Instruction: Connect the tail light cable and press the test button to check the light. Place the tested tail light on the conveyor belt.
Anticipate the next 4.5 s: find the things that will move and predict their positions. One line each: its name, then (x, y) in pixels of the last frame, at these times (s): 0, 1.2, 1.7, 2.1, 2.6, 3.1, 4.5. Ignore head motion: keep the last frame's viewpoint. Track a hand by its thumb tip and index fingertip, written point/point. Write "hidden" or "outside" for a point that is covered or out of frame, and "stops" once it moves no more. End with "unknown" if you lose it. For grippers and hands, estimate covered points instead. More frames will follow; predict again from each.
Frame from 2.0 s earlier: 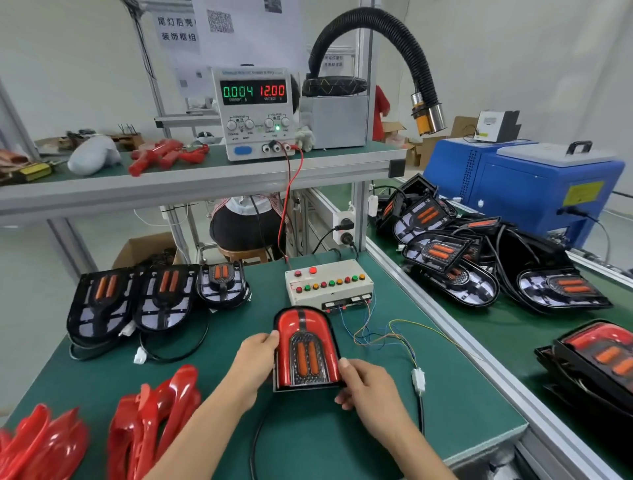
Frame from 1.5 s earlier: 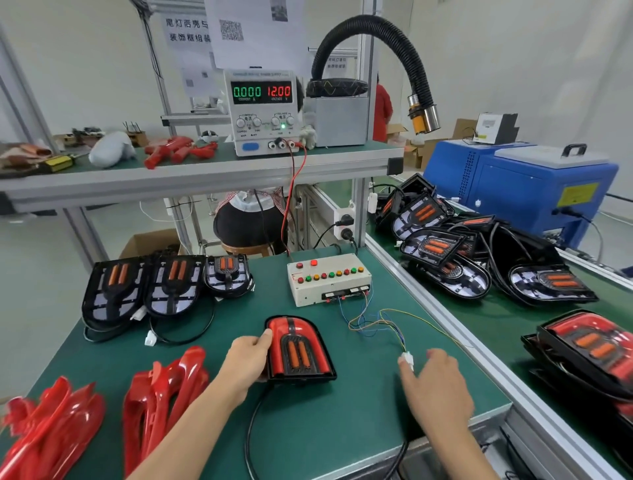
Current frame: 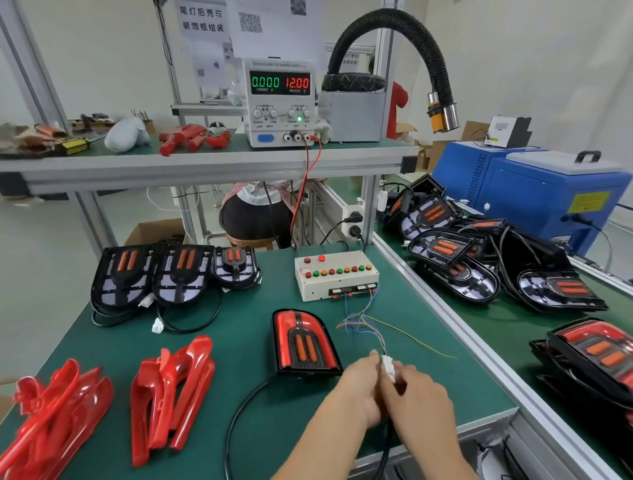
red and black tail light with cable: (306, 342) (258, 336) (290, 367) (296, 375) (300, 382) (317, 376) outside
left hand: (378, 351)/(401, 368) (234, 337)/(258, 346) (263, 351)/(284, 378) (268, 357)/(291, 379) (272, 361)/(295, 385) (296, 350)/(295, 377) outside
right hand: (379, 366)/(388, 386) (332, 431)/(302, 399) (344, 411)/(319, 409) (348, 395)/(338, 388) (325, 352)/(317, 349) (343, 351)/(328, 356) outside

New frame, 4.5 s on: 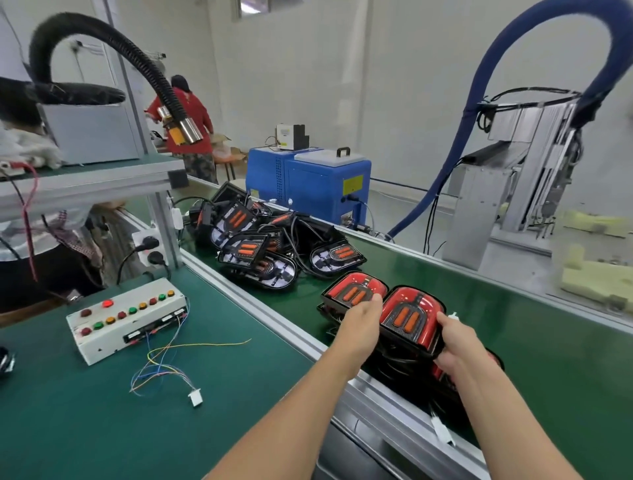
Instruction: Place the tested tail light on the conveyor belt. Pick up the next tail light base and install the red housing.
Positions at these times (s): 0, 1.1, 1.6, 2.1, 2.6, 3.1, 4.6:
left hand: (377, 294)/(380, 303) (375, 300)/(386, 308) (247, 308)/(269, 312) outside outside outside outside
right hand: (431, 314)/(425, 319) (440, 301)/(455, 302) (267, 293)/(262, 291) (23, 462)/outside outside outside outside

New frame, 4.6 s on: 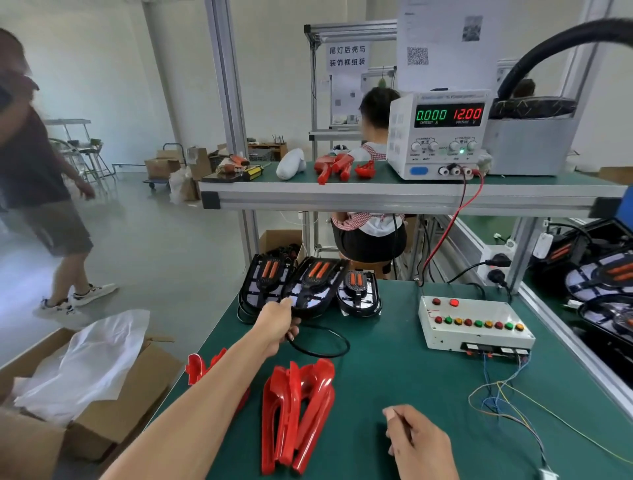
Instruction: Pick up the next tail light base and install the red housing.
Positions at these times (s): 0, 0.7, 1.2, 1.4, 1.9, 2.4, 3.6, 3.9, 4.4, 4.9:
black tail light base with orange strips: (315, 285) (407, 333) (447, 407) (460, 430) (445, 419) (426, 463) outside outside outside outside
curved red housing piece: (313, 401) (313, 401) (313, 401) (313, 401) (313, 401) (313, 401) (370, 373) (395, 383) (421, 433) (407, 436)
left hand: (287, 303)/(296, 311) (349, 329)/(340, 350) (375, 378)/(359, 407) (383, 396)/(361, 414) (379, 413)/(364, 442) (368, 427)/(346, 449) (386, 372)/(374, 398) (406, 374)/(396, 413) (348, 405)/(351, 431) (378, 412)/(380, 433)
right hand: (388, 416)/(381, 428) (427, 387)/(419, 370) (453, 413)/(436, 404) (464, 439)/(434, 419) (478, 395)/(443, 406) (472, 429)/(449, 451) (421, 428)/(424, 410) (412, 421)/(423, 419) (455, 424)/(448, 418) (442, 432)/(427, 418)

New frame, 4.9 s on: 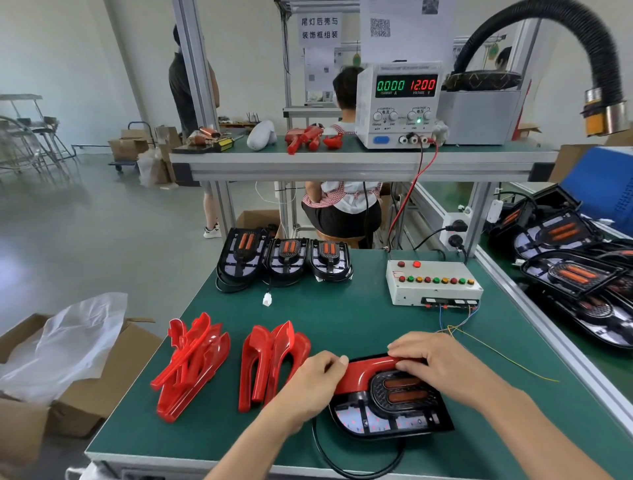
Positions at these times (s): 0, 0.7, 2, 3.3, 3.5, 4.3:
black tail light base with orange strips: (391, 397) (388, 386) (380, 376) (383, 377) (380, 378) (377, 380)
curved red housing piece: (368, 369) (372, 355) (371, 337) (380, 342) (380, 345) (377, 348)
left hand: (344, 352)/(346, 371) (357, 349)/(352, 363) (351, 347)/(363, 329) (363, 327)/(366, 338) (361, 329)/(364, 339) (352, 333)/(359, 339)
right hand: (397, 364)/(386, 355) (404, 356)/(394, 339) (412, 362)/(407, 347) (409, 358)/(410, 337) (415, 346)/(405, 344) (412, 348)/(397, 351)

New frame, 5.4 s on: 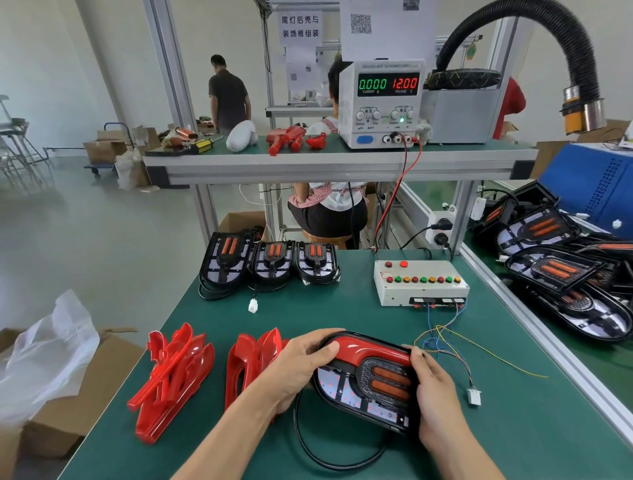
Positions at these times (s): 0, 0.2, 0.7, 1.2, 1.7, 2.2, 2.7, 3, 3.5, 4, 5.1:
black tail light base with orange strips: (369, 382) (369, 381) (366, 377) (359, 384) (364, 396) (365, 396) (367, 395) (365, 390) (363, 389) (364, 388) (360, 383)
curved red housing piece: (368, 349) (368, 348) (368, 345) (368, 350) (377, 372) (378, 372) (380, 373) (380, 372) (379, 372) (380, 371) (380, 362)
left hand: (337, 345)/(347, 334) (338, 346)/(347, 334) (336, 330)/(331, 327) (332, 320)/(342, 335) (348, 329)/(355, 333) (351, 328)/(357, 329) (353, 323)/(361, 324) (355, 323)/(357, 332) (359, 328)/(360, 332) (359, 327)/(360, 331) (351, 320)/(355, 336)
right hand: (409, 349)/(392, 350) (408, 349)/(391, 351) (408, 351)/(391, 353) (397, 374)/(394, 374) (353, 324)/(343, 341) (352, 324)/(345, 337) (356, 326)/(345, 333) (356, 320)/(348, 332) (359, 322)/(351, 331) (358, 323)/(353, 331) (379, 377)/(386, 362)

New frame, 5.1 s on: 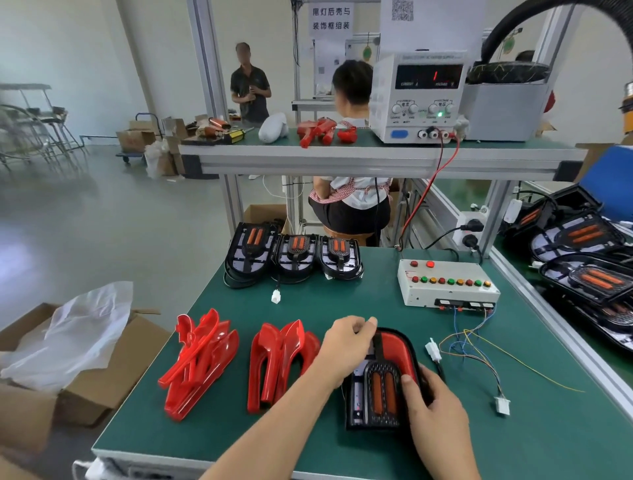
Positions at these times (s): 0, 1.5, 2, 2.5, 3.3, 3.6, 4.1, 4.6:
black tail light base with orange strips: (383, 381) (379, 380) (381, 375) (382, 373) (379, 373) (382, 373) (387, 366) (385, 372)
curved red housing piece: (404, 362) (400, 362) (403, 358) (402, 355) (403, 355) (404, 354) (413, 349) (411, 366)
curved red housing piece: (191, 346) (210, 321) (348, 343) (365, 354) (360, 353) (361, 353) (367, 348) (368, 347)
left hand: (375, 318)/(380, 334) (214, 318)/(219, 306) (355, 336)/(345, 339) (371, 342)/(354, 355) (363, 343)/(347, 354) (370, 355)/(352, 354) (370, 365)/(358, 340) (365, 372)/(358, 341)
right hand: (402, 377)/(410, 362) (398, 371)/(401, 371) (403, 372)/(401, 371) (399, 373)/(401, 361) (400, 372)/(399, 363) (403, 372)/(399, 360) (411, 372)/(413, 360) (411, 334)/(424, 320)

